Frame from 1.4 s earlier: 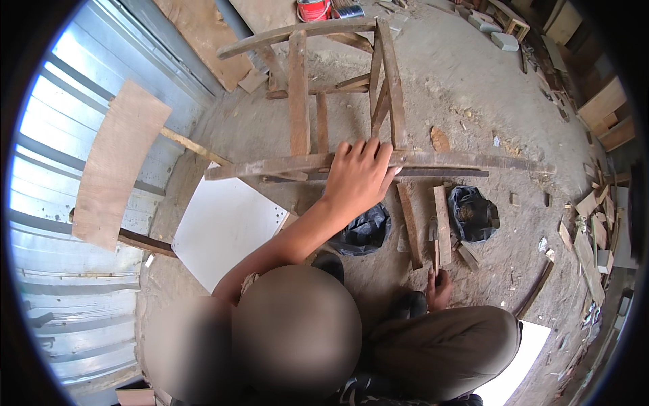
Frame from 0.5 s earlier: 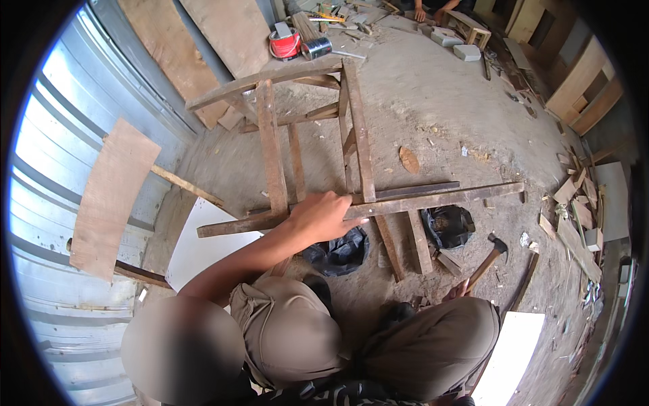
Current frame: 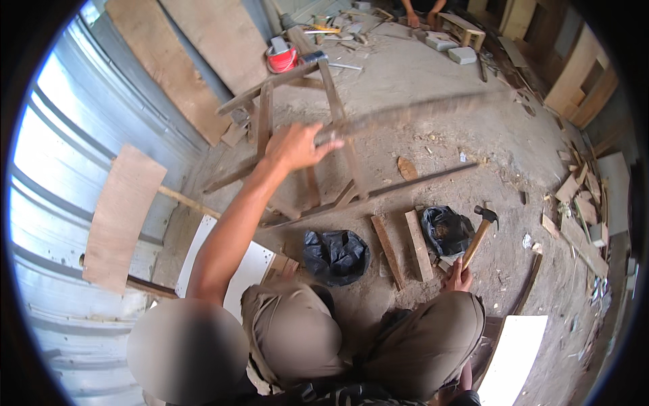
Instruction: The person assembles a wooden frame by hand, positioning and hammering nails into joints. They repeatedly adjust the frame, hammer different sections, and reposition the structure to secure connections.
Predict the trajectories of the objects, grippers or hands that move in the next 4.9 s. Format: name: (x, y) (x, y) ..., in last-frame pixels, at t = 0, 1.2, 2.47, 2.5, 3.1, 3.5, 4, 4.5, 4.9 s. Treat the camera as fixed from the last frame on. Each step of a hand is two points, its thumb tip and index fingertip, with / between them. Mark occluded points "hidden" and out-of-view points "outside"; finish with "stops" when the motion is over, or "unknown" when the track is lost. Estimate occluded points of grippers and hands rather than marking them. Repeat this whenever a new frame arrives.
wooden chair frame: (309, 147) (359, 123) (357, 109) (356, 108) (349, 109) (353, 108) (345, 109) (346, 117) (352, 115)
claw hammer with wooden handle: (475, 242) (365, 212) (237, 58) (237, 54) (271, 86) (252, 68) (252, 110) (236, 109) (255, 128)
left hand: (342, 143)/(319, 129) (344, 210)/(351, 213) (245, 60)/(249, 75) (244, 55)/(249, 68) (274, 83)/(267, 101) (251, 64)/(259, 84) (250, 101)/(267, 121) (229, 111)/(260, 132) (246, 119)/(260, 151)
right hand: (462, 256)/(457, 264) (394, 243)/(400, 235) (297, 142)/(309, 127) (297, 143)/(309, 127) (295, 142)/(307, 129) (294, 144)/(309, 128) (304, 141)/(320, 120) (365, 143)/(364, 122) (367, 143)/(367, 123)

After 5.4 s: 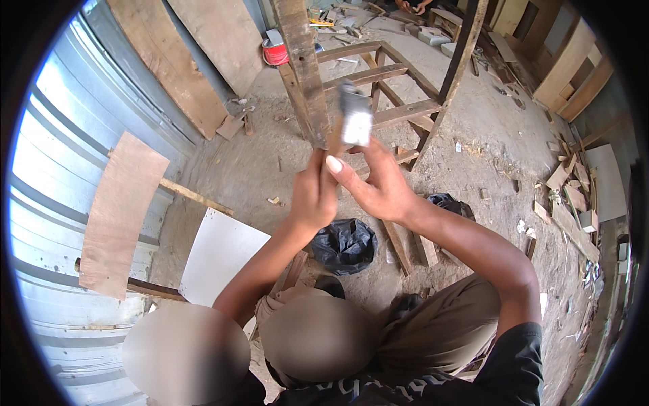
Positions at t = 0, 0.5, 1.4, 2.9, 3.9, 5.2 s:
wooden chair frame: (370, 96) (369, 94) (351, 84) (366, 158) (360, 161) (370, 151)
claw hammer with wooden handle: (340, 137) (501, 117) (488, 124) (407, 86) (390, 75) (411, 47)
left hand: (329, 161)/(335, 163) (418, 116)/(403, 97) (353, 94)/(328, 87) (333, 169)/(333, 184) (330, 175)/(332, 186) (339, 133)/(337, 155)
right hand: (339, 156)/(341, 141) (505, 102)/(494, 101) (484, 112)/(480, 118) (414, 98)/(416, 101) (401, 63)/(405, 70) (419, 59)/(423, 64)

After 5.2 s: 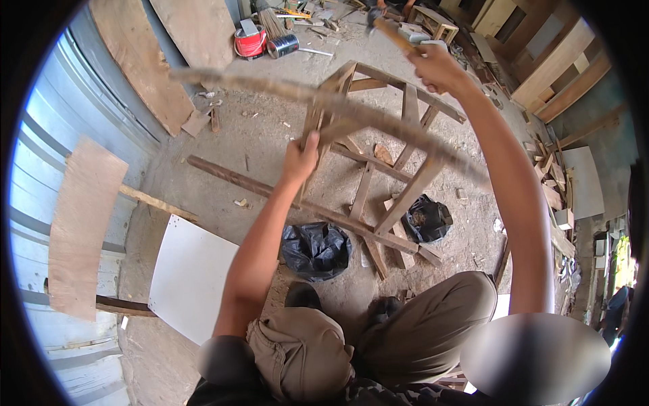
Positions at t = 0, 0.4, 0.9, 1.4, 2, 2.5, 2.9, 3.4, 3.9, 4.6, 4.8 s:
wooden chair frame: (350, 152) (352, 126) (362, 126) (361, 117) (355, 123) (338, 133) (333, 104) (326, 135) (321, 121) (316, 119) (313, 122)
claw hammer with wooden handle: (401, 43) (459, 63) (466, 70) (442, 61) (449, 58) (414, 63) (419, 50) (407, 104) (365, 60) (313, 49) outside
left hand: (316, 132)/(313, 156) (325, 69)/(324, 101) (322, 74)/(323, 105) (326, 80)/(324, 108) (329, 102)/(320, 122) (308, 123)/(301, 138) (300, 111)/(293, 124) (311, 181)/(292, 189) (302, 107)/(286, 128) (304, 118)/(292, 139) (300, 118)/(288, 140)
right hand: (409, 57)/(411, 62) (457, 69)/(455, 77) (460, 65)/(462, 70) (436, 65)/(444, 59) (442, 66)/(452, 65) (416, 77)/(426, 69) (408, 64)/(421, 58) (402, 135)/(411, 127) (368, 83)/(372, 86) (321, 58)/(329, 64) (321, 4)/(319, 19)

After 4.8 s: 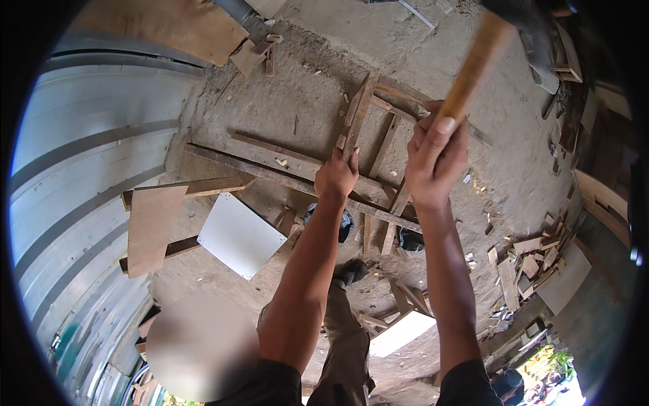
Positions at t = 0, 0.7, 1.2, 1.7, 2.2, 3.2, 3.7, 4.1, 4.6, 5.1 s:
wooden chair frame: (365, 157) (372, 159) (367, 159) (365, 152) (375, 148) (361, 111) (325, 96) (320, 112) (319, 114) (314, 115)
claw hammer with wooden handle: (469, 76) (408, 107) (407, 91) (425, 82) (467, 187) (430, 300) (404, 296) (409, 285) (462, 163) (448, 121)
left hand: (355, 152)/(338, 160) (361, 151)/(344, 156) (356, 150)/(338, 158) (353, 149)/(335, 155) (353, 139)/(334, 144) (345, 137)/(336, 118) (284, 146)/(298, 126) (287, 165)/(299, 142) (398, 156)/(378, 144) (396, 159)/(377, 150)
right hand: (433, 121)/(422, 117) (406, 126)/(412, 138) (403, 123)/(408, 135) (404, 119)/(406, 128) (444, 197)/(430, 213) (406, 312)/(395, 317) (387, 308)/(382, 312) (391, 304)/(385, 308) (449, 190)/(436, 197) (433, 150)/(430, 159)

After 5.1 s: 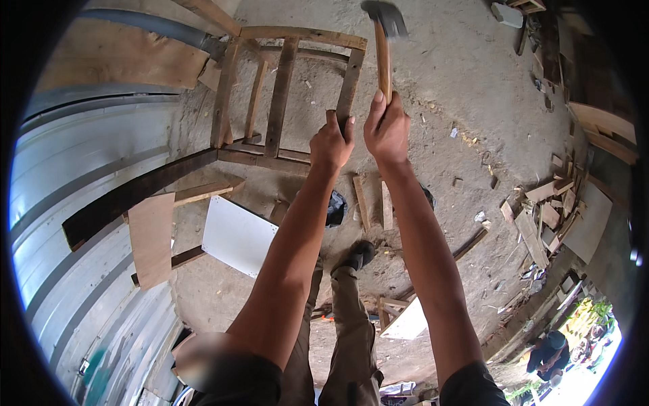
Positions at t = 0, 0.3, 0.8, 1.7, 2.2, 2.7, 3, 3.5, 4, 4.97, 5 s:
wooden chair frame: (266, 101) (268, 99) (268, 96) (277, 99) (267, 98) (265, 107) (264, 106) (265, 114) (268, 119) stops
claw hammer with wooden handle: (383, 63) (392, 65) (405, 93) (344, 220) (373, 204) (422, 87) (417, 48) (415, 6) (427, 18) (436, 7) (429, 15)
left hand: (354, 120)/(336, 118) (354, 119)/(336, 118) (355, 122)/(336, 119) (346, 112)/(344, 128) (354, 112)/(343, 115) (357, 101)/(343, 103) (355, 111)/(344, 117) (362, 114)/(348, 120) (367, 119)/(352, 126) (372, 114)/(353, 121) (372, 114)/(354, 120)
right hand: (376, 95)/(381, 106) (382, 88)/(384, 105) (407, 123)/(400, 139) (345, 249)/(347, 253) (368, 235)/(370, 242) (432, 107)/(427, 127) (436, 52)/(437, 75) (430, 14)/(435, 30) (430, 32)/(436, 50) (436, 25)/(439, 41) (433, 34)/(439, 50)

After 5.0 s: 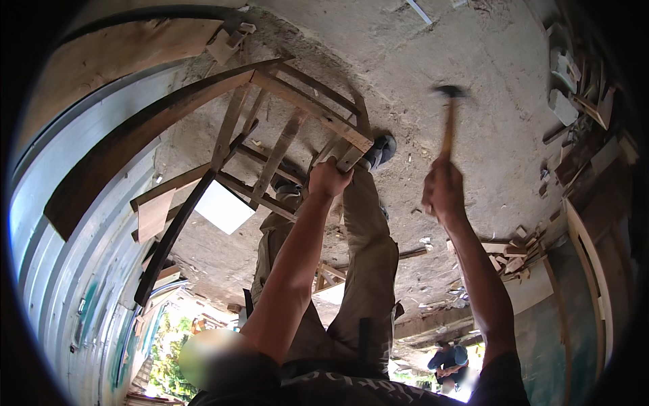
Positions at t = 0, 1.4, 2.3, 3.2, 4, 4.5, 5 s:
wooden chair frame: (262, 150) (280, 153) (275, 153) (275, 151) (272, 153) (267, 152) (268, 149)
claw hammer with wooden handle: (447, 132) (422, 153) (411, 164) (404, 170) (406, 177) (448, 151) (430, 189)
left hand: (351, 170)/(335, 166) (360, 169)/(351, 165) (359, 172)/(344, 168) (357, 175)/(339, 171) (354, 175)/(337, 171) stops
right hand: (431, 161)/(425, 177) (429, 169)/(429, 185) (432, 178)/(429, 188) (428, 183)/(423, 192) (428, 184)/(426, 198) (446, 175)/(437, 193) (408, 217)/(401, 224)

